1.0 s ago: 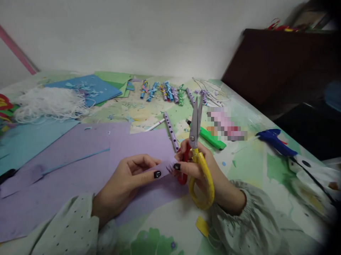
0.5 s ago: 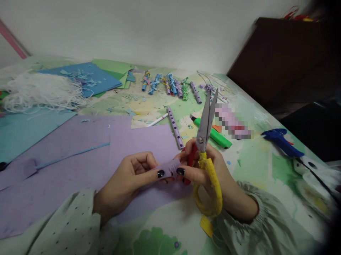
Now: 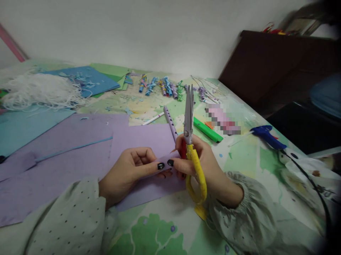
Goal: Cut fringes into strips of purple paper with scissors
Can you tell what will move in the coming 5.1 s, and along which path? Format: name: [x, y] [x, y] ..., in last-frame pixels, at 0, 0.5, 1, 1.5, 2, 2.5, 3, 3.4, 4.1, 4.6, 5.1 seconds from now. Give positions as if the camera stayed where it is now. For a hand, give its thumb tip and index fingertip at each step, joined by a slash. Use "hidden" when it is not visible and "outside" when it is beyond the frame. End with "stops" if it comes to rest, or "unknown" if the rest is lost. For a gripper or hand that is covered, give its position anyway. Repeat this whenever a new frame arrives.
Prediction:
yellow and red handled scissors: [190, 146] [191, 147] [190, 147] [190, 149] [185, 143] [196, 157] [189, 189] [184, 197] [185, 202] [182, 214] [179, 212]
fringed purple paper strip: [165, 162] [163, 162] [163, 163] [167, 164] [161, 163] [143, 153] [120, 157] [122, 155] [122, 164] [125, 161] [129, 164]
left hand: [166, 165]/[158, 170] [165, 163]/[156, 168] [166, 166]/[155, 170] [170, 169]/[165, 171] [168, 165]/[167, 172] [153, 155]/[150, 160] [130, 151]/[130, 166] [131, 154]/[127, 163] [130, 158]/[131, 169] [130, 158]/[129, 169] [135, 163]/[134, 172]
right hand: [167, 169]/[182, 152] [173, 168]/[183, 153] [168, 173]/[182, 153] [174, 171]/[183, 153] [166, 165]/[176, 150] [184, 169]/[187, 169] [183, 222]/[184, 201] [184, 254]/[187, 207] outside/[184, 214] unknown

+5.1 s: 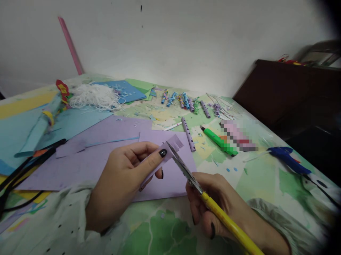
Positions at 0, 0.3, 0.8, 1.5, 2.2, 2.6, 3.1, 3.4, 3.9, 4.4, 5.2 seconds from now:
left hand: [170, 153]/[166, 161] [171, 154]/[166, 162] [166, 153]/[164, 168] [166, 153]/[166, 167] [164, 153]/[165, 166] [163, 154]/[164, 167] [165, 154]/[164, 166] [164, 153]/[164, 165] [164, 154]/[163, 169] stops
right hand: [209, 239]/[203, 208] [202, 237]/[202, 209] [198, 235]/[203, 207] [184, 228]/[205, 206] [190, 228]/[207, 207] [185, 226]/[206, 206] [185, 224]/[206, 207] [186, 228]/[205, 207] [200, 234]/[201, 208] [191, 226]/[204, 208] [191, 222]/[204, 207]

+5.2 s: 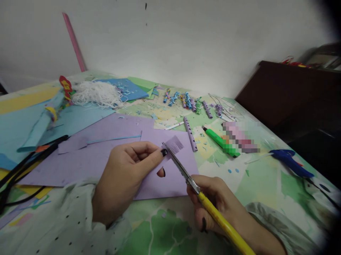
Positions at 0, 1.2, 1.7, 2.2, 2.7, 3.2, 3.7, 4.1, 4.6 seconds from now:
right hand: [195, 222]/[206, 207] [202, 232]/[204, 211] [194, 220]/[203, 212] [193, 224]/[205, 208] [189, 223]/[205, 210] [194, 224]/[203, 208] [195, 227]/[205, 214] [190, 228]/[205, 213] [191, 229]/[204, 214]

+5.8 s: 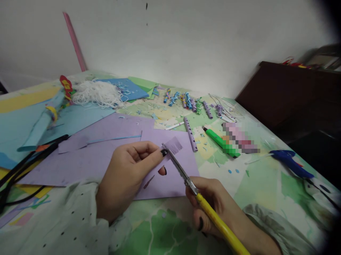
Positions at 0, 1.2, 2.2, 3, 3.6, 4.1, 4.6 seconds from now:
right hand: [187, 221]/[205, 209] [193, 226]/[205, 212] [185, 219]/[204, 212] [201, 236]/[203, 215] [192, 228]/[205, 217] [188, 219]/[204, 214] [183, 223]/[205, 217]

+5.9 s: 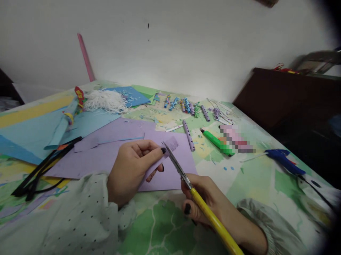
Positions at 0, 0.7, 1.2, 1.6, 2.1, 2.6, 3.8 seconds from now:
right hand: [177, 210]/[195, 204] [173, 212]/[194, 207] [176, 209]/[193, 204] [177, 204]/[192, 200] [176, 202]/[192, 202] [178, 209]/[193, 204] [180, 207]/[198, 201]

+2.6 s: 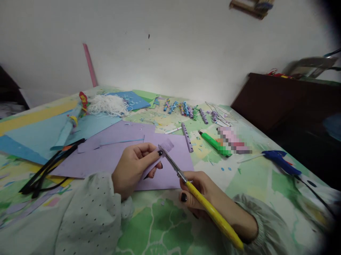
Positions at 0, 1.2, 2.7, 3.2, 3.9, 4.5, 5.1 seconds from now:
right hand: [175, 202]/[190, 199] [176, 199]/[194, 196] [177, 200]/[195, 199] [176, 210]/[199, 196] [175, 201]/[196, 196] [173, 205]/[197, 198] [179, 208]/[197, 198]

